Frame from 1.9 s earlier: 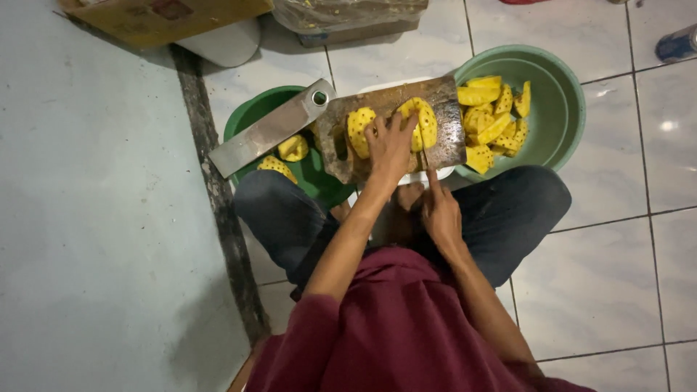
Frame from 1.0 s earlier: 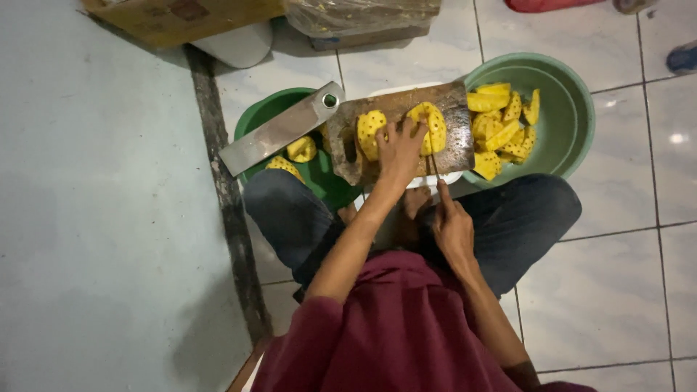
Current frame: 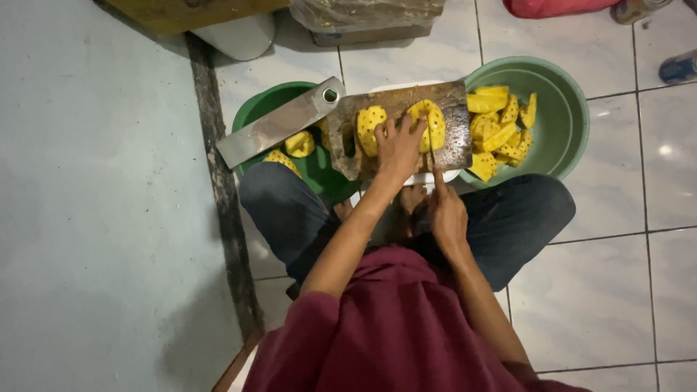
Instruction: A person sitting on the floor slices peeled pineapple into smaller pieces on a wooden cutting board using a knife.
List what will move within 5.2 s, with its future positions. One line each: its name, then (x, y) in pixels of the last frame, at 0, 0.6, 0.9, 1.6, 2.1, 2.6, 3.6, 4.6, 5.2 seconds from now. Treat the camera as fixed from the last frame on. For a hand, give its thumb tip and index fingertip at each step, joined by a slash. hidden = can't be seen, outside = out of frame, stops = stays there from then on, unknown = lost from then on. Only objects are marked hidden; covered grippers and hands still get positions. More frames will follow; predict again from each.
red-handled knife: (435, 163) (437, 182) (433, 163) (430, 146) (435, 186) (435, 170) (437, 201) (430, 163) (438, 198)
right hand: (434, 196)/(436, 165) (438, 214)/(437, 186) (433, 192)/(434, 165) (427, 179)/(432, 143) (437, 219)/(437, 191) (437, 202)/(437, 175) (440, 237)/(442, 210) (429, 195)/(431, 165) (440, 233)/(441, 205)

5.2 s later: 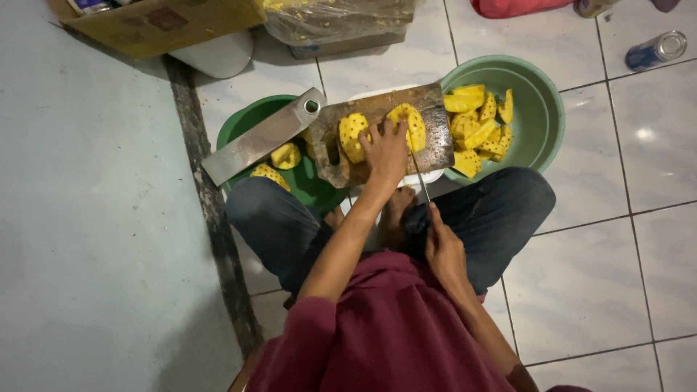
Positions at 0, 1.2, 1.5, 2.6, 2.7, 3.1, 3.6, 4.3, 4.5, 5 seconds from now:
red-handled knife: (428, 197) (419, 176) (429, 203) (419, 174) (423, 191) (430, 200) (420, 163) (412, 150) (417, 159) (430, 195)
right hand: (432, 232)/(431, 204) (427, 213)/(424, 181) (435, 240)/(433, 211) (425, 213)/(422, 178) (430, 226)/(427, 195) (433, 237)/(434, 208) (421, 199)/(424, 165) (418, 176)/(415, 144) (421, 194)/(420, 161) (436, 232)/(437, 205)

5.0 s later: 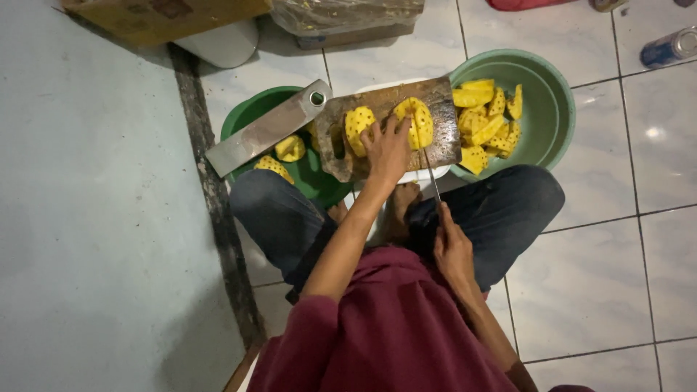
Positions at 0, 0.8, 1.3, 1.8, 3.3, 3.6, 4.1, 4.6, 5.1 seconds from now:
red-handled knife: (437, 194) (424, 151) (421, 144) (433, 199) (422, 148) (421, 148) (438, 204) (428, 159) (422, 150)
left hand: (405, 139)/(409, 120) (405, 144)/(408, 121) (406, 143)/(408, 119) (406, 145)/(408, 119) (412, 135)/(407, 114) (413, 135)/(408, 114) (416, 127)/(407, 109) (415, 130)/(399, 105) (410, 138)/(410, 117)
right hand: (441, 232)/(443, 204) (428, 186)/(427, 155) (423, 178)/(423, 144) (439, 236)/(438, 205) (424, 180)/(423, 151) (425, 184)/(423, 150) (443, 240)/(443, 213) (434, 194)/(434, 162) (425, 187)/(424, 153)

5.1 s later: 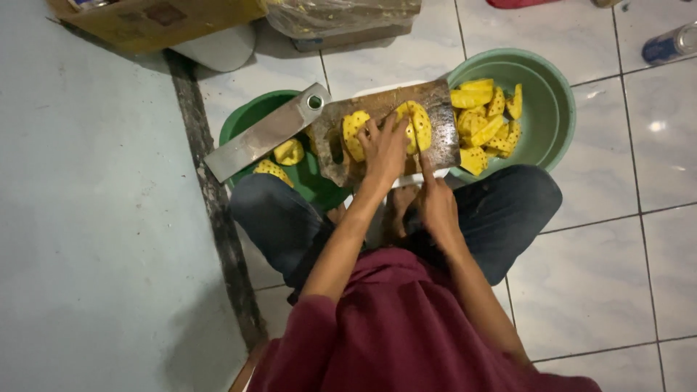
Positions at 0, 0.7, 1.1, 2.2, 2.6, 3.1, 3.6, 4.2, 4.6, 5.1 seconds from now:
red-handled knife: (420, 152) (439, 190) (422, 151) (422, 149) (426, 174) (437, 189) (438, 188) (425, 153) (422, 139) (434, 200)
left hand: (408, 140)/(408, 119) (414, 131)/(404, 104) (409, 139)/(399, 120) (401, 148)/(412, 128) (407, 148)/(412, 124) stops
right hand: (425, 189)/(423, 155) (443, 224)/(444, 198) (424, 187)/(424, 154) (423, 182)/(424, 150) (432, 212)/(430, 179) (441, 221)/(440, 194) (446, 227)/(443, 198) (433, 191)/(429, 156) (422, 178)/(425, 138) (441, 237)/(440, 208)

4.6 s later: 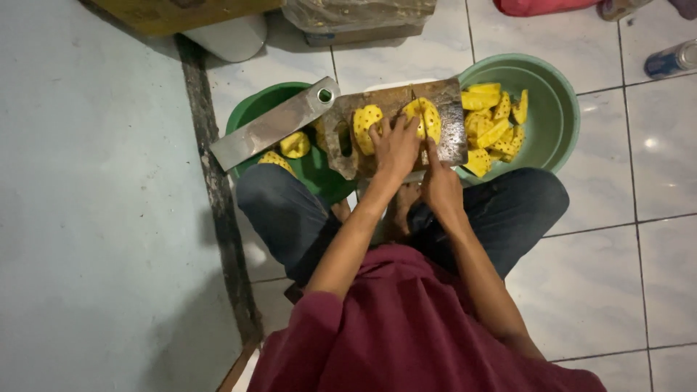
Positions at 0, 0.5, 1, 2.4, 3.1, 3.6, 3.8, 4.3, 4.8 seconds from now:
red-handled knife: (428, 140) (438, 201) (450, 187) (450, 182) (431, 151) (440, 201) (453, 197) (440, 174) (433, 171)
left hand: (418, 137)/(417, 123) (422, 137)/(418, 121) (419, 143)/(417, 125) (417, 147)/(417, 128) (416, 151)/(418, 131) (424, 136)/(419, 117) (425, 130)/(414, 109) (423, 132)/(404, 102) (416, 135)/(399, 110)
right hand: (427, 179)/(431, 139) (443, 238)/(444, 209) (451, 220)/(461, 196) (448, 213)/(457, 190) (430, 181)/(429, 149) (444, 238)/(444, 209) (449, 233)/(457, 208) (440, 212)/(444, 183) (437, 210)/(436, 179)

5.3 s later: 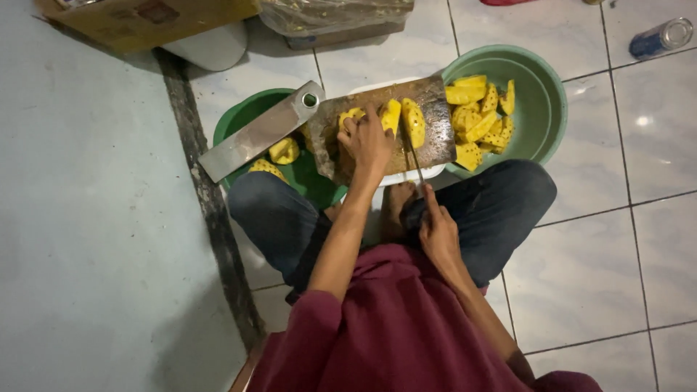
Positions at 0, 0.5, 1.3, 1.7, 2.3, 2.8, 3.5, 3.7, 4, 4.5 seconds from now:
red-handled knife: (421, 180) (413, 150) (421, 167) (423, 162) (447, 167) (471, 180) (488, 184) (487, 182) (498, 178) (475, 163)
peeled pineapple half: (402, 121) (401, 120) (403, 120) (403, 120) (408, 119) (411, 118) (438, 110) (467, 115) (492, 124) (521, 130)
left hand: (388, 132)/(374, 111) (387, 138)/(376, 118) (371, 153)/(351, 130) (390, 151)/(376, 126) (415, 141)/(393, 113) (426, 147)/(411, 97) (437, 132)/(437, 94) (465, 141)/(470, 103) (489, 133)/(501, 104) (408, 137)/(374, 111)
right hand: (427, 217)/(426, 187) (408, 193)/(412, 152) (427, 201)/(428, 170) (432, 201)/(432, 171) (446, 199)/(453, 170) (471, 215)/(480, 188) (487, 222)/(497, 197) (485, 218)/(498, 194) (491, 215)/(508, 194) (473, 196)/(485, 174)

